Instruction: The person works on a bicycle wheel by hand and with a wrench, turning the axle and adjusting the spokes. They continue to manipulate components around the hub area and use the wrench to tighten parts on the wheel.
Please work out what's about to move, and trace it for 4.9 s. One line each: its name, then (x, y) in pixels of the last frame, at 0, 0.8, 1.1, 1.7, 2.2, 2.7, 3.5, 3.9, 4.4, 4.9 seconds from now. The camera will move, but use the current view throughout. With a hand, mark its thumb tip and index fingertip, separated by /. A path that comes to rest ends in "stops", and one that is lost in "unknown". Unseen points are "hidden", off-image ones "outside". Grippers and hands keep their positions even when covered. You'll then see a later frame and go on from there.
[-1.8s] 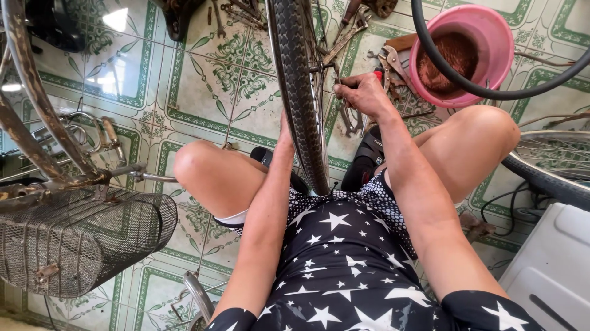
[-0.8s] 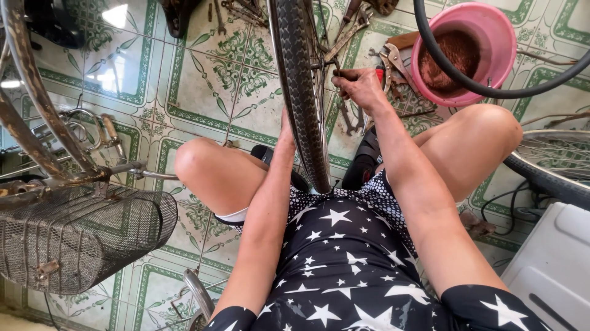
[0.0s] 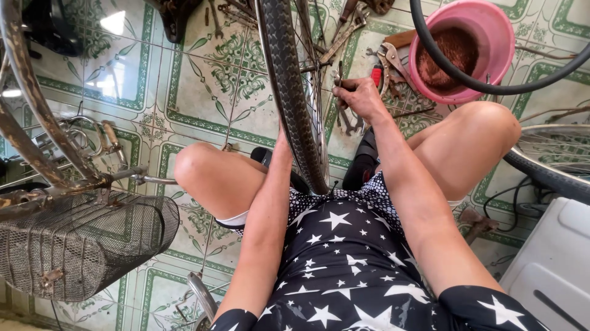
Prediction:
bicycle wheel with black tire: (295, 74) (301, 73) (305, 72) (307, 72) (306, 73) (299, 73) (294, 73) stops
left hand: (297, 100)/(305, 104) (298, 98)/(308, 97) (305, 98)/(300, 85) (312, 106)/(294, 87) (314, 106)/(293, 87) (297, 97)/(308, 102) (301, 105)/(305, 111) (297, 105)/(304, 109) stops

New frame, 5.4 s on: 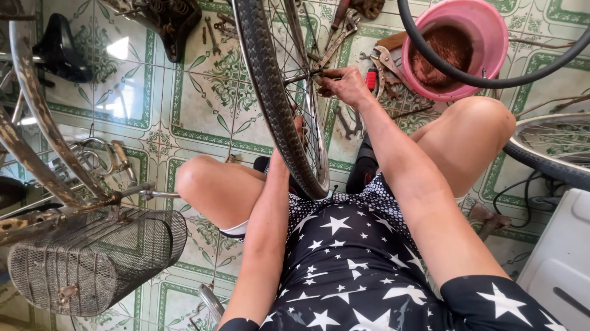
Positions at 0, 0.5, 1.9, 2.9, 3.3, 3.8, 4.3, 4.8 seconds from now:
steel open-end wrench: (330, 79) (329, 83) (333, 102) (327, 88) (330, 72) (335, 96) stops
left hand: (293, 121)/(295, 104) (298, 115)/(292, 107) (300, 118)/(296, 108) (298, 117)/(293, 108) (298, 116)/(293, 108) (301, 114)/(294, 104) (297, 109)/(301, 112) (293, 105)/(301, 109)
right hand: (318, 79)/(319, 73) (322, 83)/(322, 78) (324, 93)/(324, 95) (319, 87)/(321, 80) (319, 77)/(320, 63) (327, 95)/(326, 96) (326, 87)/(326, 93) (325, 85)/(326, 90)

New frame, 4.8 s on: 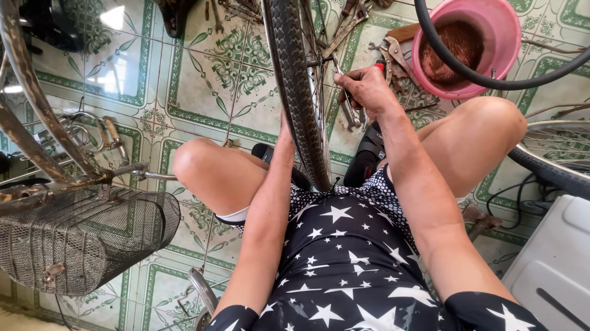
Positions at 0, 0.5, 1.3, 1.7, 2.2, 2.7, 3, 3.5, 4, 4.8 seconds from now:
bicycle wheel with black tire: (297, 68) (297, 68) (295, 68) (301, 67) (307, 65) (304, 64) (303, 65) (298, 70) (302, 66) (316, 63)
steel open-end wrench: (347, 88) (347, 87) (339, 74) (346, 88) (349, 86) (342, 86) (345, 87) (340, 78) (344, 89) (350, 83)
left hand: (298, 95)/(306, 100) (298, 97)/(305, 102) (302, 103)/(304, 109) (298, 92)/(309, 96) (312, 97)/(299, 80) (302, 91)/(300, 78) (299, 90)/(303, 81) (297, 92)/(306, 95) (297, 91)/(307, 85) (319, 98)/(297, 81)
right hand: (336, 77)/(335, 83) (336, 83)/(337, 82) (332, 75)/(334, 68) (342, 78)/(340, 82) (339, 70)/(339, 80) (334, 76)/(334, 76) (336, 77)/(336, 80) (333, 78)/(334, 72) (341, 82)/(338, 84) (340, 69)/(341, 77)

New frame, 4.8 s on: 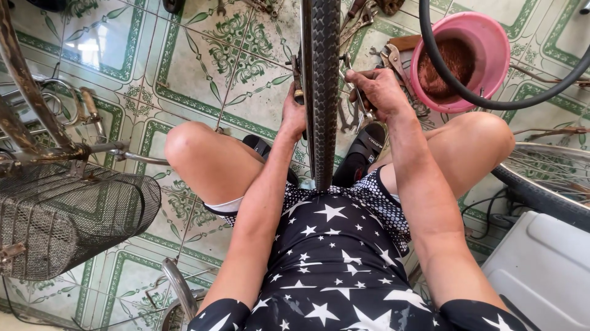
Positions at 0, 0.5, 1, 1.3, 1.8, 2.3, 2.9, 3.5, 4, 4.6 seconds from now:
bicycle wheel with black tire: (322, 64) (324, 65) (322, 68) (320, 69) (308, 67) stops
steel open-end wrench: (356, 88) (362, 87) (357, 88) (353, 91) (352, 96) (350, 98) (351, 97) (349, 98) (344, 81) (351, 93)
left hand: (321, 100)/(299, 80) (321, 100)/(297, 80) (322, 100)/(299, 81) (320, 99)/(305, 80) (302, 93)/(302, 81) (299, 92)/(309, 99) (300, 97)/(305, 103) (301, 99)/(306, 104) (302, 105)/(305, 108) (301, 94)/(311, 98)
right hand: (349, 73)/(347, 81) (350, 70)/(348, 80) (347, 72)/(346, 80) (348, 79)/(344, 86) (348, 89)/(347, 87) (345, 93)/(348, 86) (343, 93)/(348, 86) (343, 92)/(344, 88) (336, 78)/(338, 73) (345, 90)/(345, 90)

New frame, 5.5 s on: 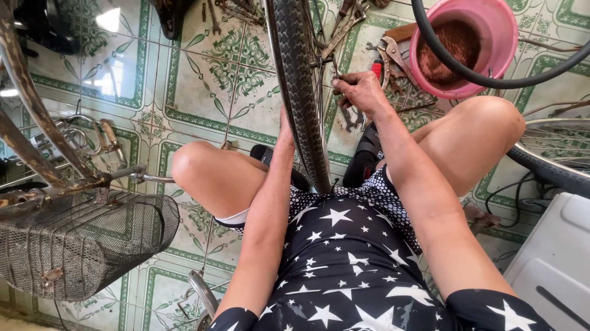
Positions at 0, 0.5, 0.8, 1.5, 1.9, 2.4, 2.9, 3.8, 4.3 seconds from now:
steel open-end wrench: (342, 85) (343, 64) (342, 76) (348, 93) (348, 93) (340, 84) (338, 76) (348, 95) (345, 93)
left hand: (297, 94)/(307, 99) (299, 112)/(299, 113) (301, 108)/(300, 117) (302, 103)/(306, 107) (298, 101)/(305, 105) (300, 102)/(300, 112) (301, 103)/(304, 110) (294, 95)/(305, 98) (297, 97)/(306, 100)
right hand: (335, 82)/(336, 79) (333, 70)/(334, 57) (338, 80)/(340, 75) (337, 85)/(339, 88) (336, 84)/(339, 88) (330, 80)/(333, 76) (330, 80)/(331, 74) (336, 83)/(340, 86) (335, 82)/(337, 82)

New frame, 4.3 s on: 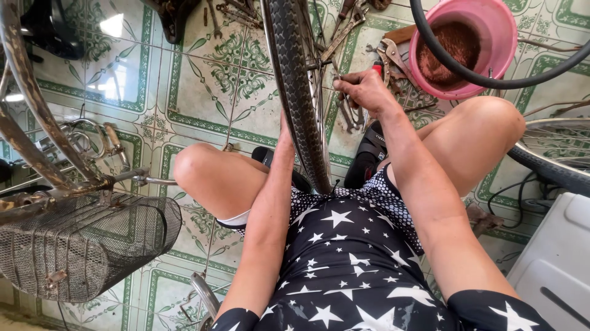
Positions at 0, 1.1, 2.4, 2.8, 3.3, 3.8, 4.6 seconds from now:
steel open-end wrench: (345, 93) (344, 94) (340, 92) (334, 79) (353, 82) (352, 83) (351, 88)
left hand: (298, 97)/(307, 101) (294, 97)/(304, 101) (296, 97)/(305, 100) (296, 98)/(305, 100) (302, 108)/(304, 109) (305, 111)/(293, 97) (299, 102)/(304, 107)
right hand: (335, 82)/(337, 82) (338, 81)/(336, 84) (332, 81)/(332, 82) (328, 79)/(332, 72) (349, 72)/(346, 77) (347, 76)/(342, 77) (347, 81)/(342, 88)

